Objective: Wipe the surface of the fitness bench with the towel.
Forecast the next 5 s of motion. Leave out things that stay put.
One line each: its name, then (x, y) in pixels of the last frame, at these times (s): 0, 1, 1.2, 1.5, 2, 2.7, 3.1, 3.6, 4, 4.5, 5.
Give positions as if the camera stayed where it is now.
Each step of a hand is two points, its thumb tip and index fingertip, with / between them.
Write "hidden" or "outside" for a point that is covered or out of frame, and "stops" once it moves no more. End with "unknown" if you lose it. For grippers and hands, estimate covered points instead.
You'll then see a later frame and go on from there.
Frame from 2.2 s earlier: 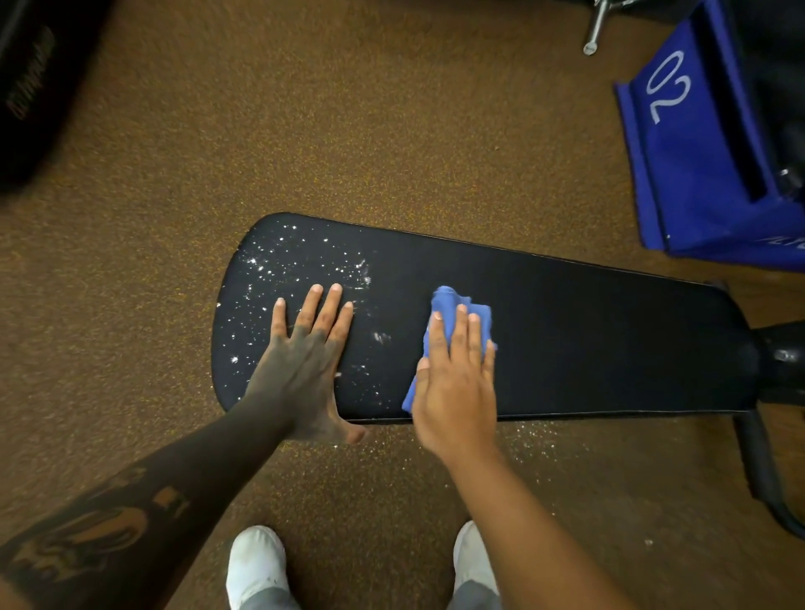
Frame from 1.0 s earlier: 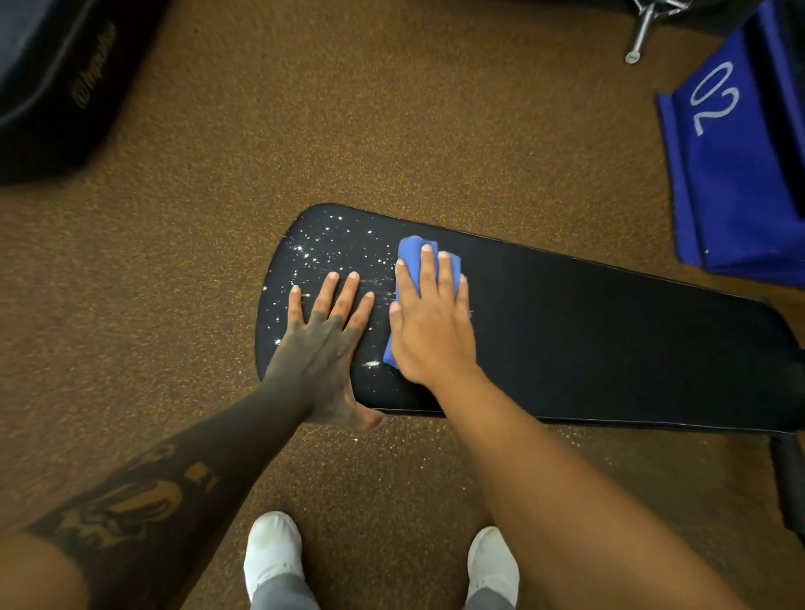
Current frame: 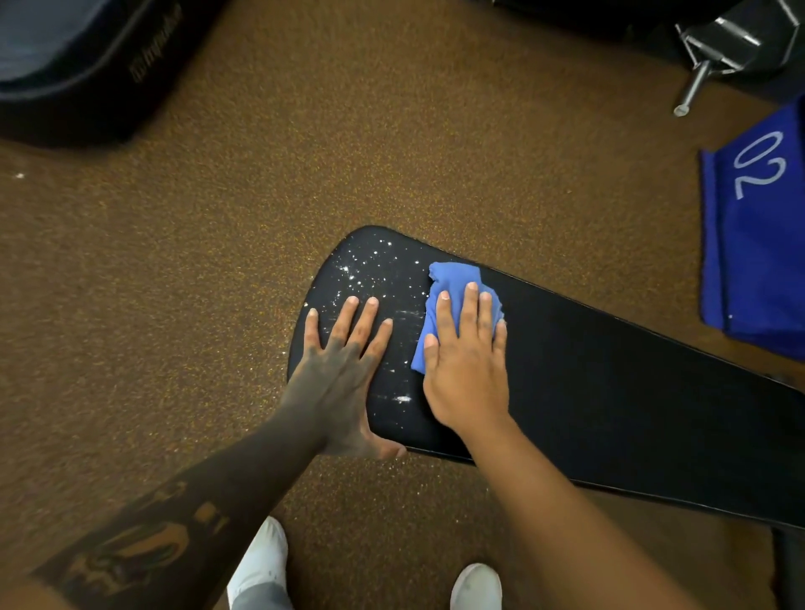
blue towel: (457, 318) (455, 306) (444, 322) (437, 335) (445, 321) (445, 294) (431, 274) (405, 272) (388, 272) (379, 264) (366, 260)
left hand: (410, 449)/(384, 316) (387, 364)/(378, 308) (378, 359)/(374, 306) (375, 357)/(369, 303) (368, 350)/(358, 299) (352, 331)/(339, 283) (352, 331)/(337, 282) (338, 315)/(305, 275) (333, 315)/(305, 274) (305, 306)/(310, 284) (303, 301)/(314, 283)
right hand: (437, 335)/(451, 292) (434, 308)/(442, 266) (423, 330)/(428, 286) (411, 358)/(412, 312) (445, 256)/(453, 245) (428, 285)/(432, 246) (414, 263)/(424, 229) (385, 268)/(385, 232) (370, 266)/(367, 230) (357, 256)/(356, 222) (349, 252)/(342, 222)

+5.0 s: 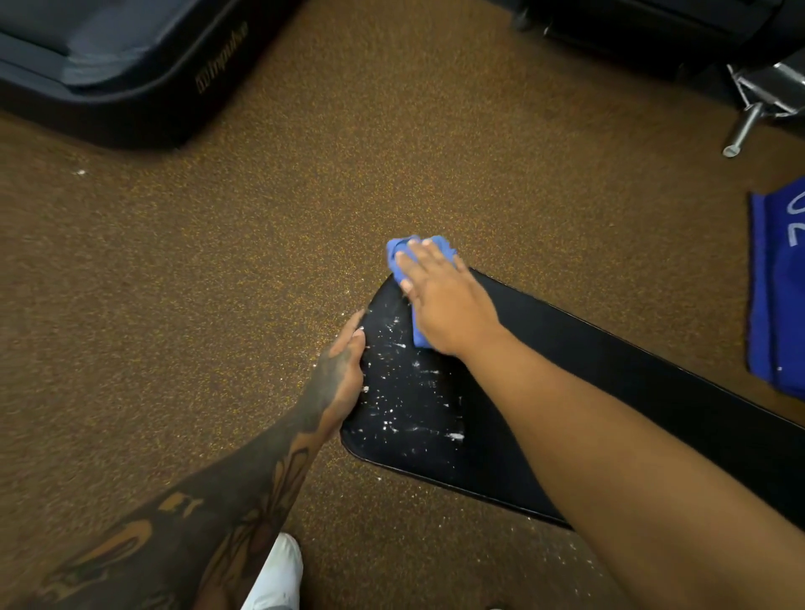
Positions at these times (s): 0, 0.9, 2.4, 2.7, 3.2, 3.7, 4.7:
blue towel: (425, 287) (400, 310) (380, 383) (380, 386) (394, 393) (403, 380) (429, 377)
left hand: (361, 325)/(369, 305) (355, 327)/(380, 319) (316, 330)/(365, 332) (310, 331)/(360, 330) (358, 336)/(391, 354) (348, 341)/(387, 350) (336, 335)/(380, 340)
right hand: (410, 278)/(403, 247) (380, 314)/(369, 281) (357, 418)/(338, 371) (348, 421)/(332, 374) (380, 408)/(371, 368) (392, 396)/(383, 357) (411, 373)/(415, 335)

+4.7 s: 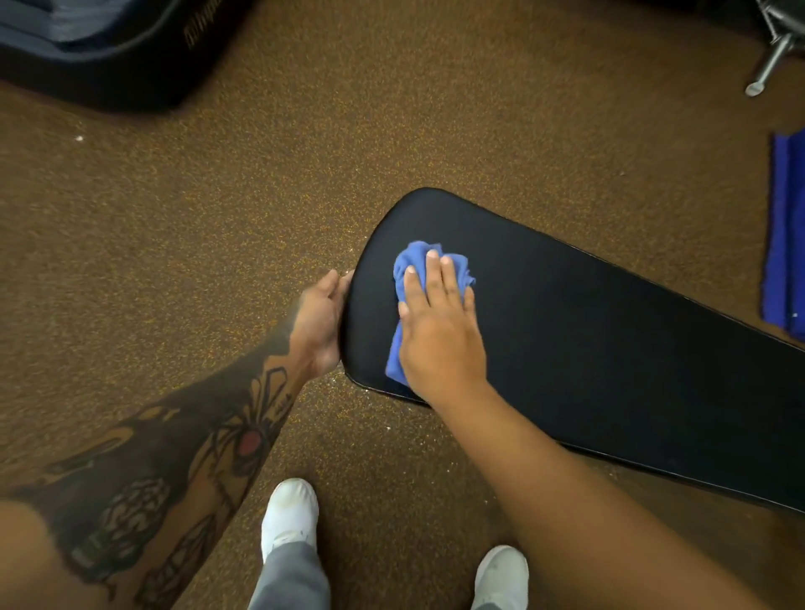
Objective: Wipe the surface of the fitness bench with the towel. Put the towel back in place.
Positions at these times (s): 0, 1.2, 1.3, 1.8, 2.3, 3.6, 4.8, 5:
blue towel: (429, 308) (466, 358) (483, 341) (476, 311) (410, 300) (474, 284) hidden hidden
left hand: (336, 273)/(380, 279) (361, 273)/(362, 270) (359, 275)/(361, 270) (352, 278)/(380, 263) (353, 279)/(380, 267) (459, 315)/(455, 327) unknown
right hand: (411, 304)/(414, 268) (435, 361)/(473, 320) (460, 334)/(497, 297) (463, 299)/(482, 263) (395, 301)/(389, 266) (480, 270)/(489, 241) unknown

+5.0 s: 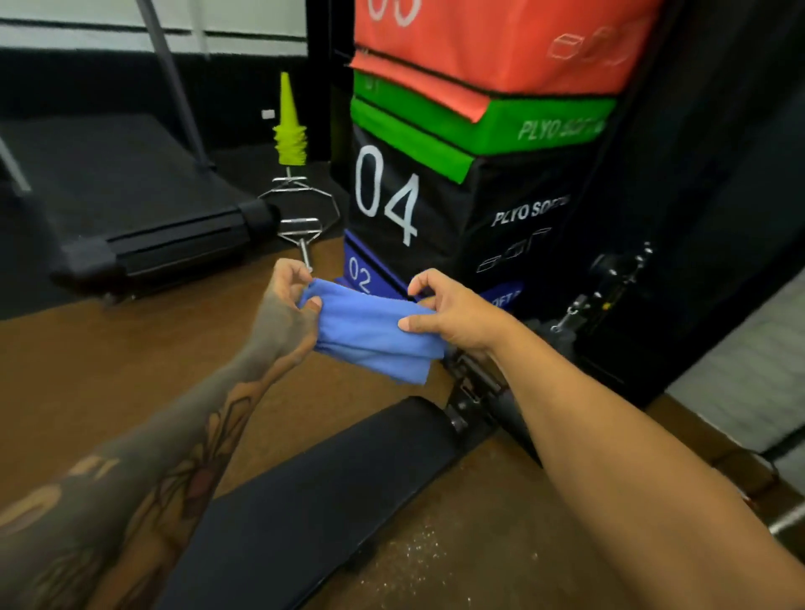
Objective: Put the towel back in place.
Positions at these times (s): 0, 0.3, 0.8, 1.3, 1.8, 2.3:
blue towel: (371, 331) (488, 272) (599, 284) (575, 382) (551, 415) (544, 411)
left hand: (305, 306)/(310, 286) (414, 251)/(442, 256) (561, 292)/(567, 262) (547, 378)/(560, 357) (528, 411)/(537, 392) (523, 411)/(537, 385)
right hand: (401, 328)/(411, 303) (534, 272)/(523, 266) (629, 303)/(632, 282) (592, 402)/(600, 391) (564, 432)/(573, 424) (559, 418)/(576, 407)

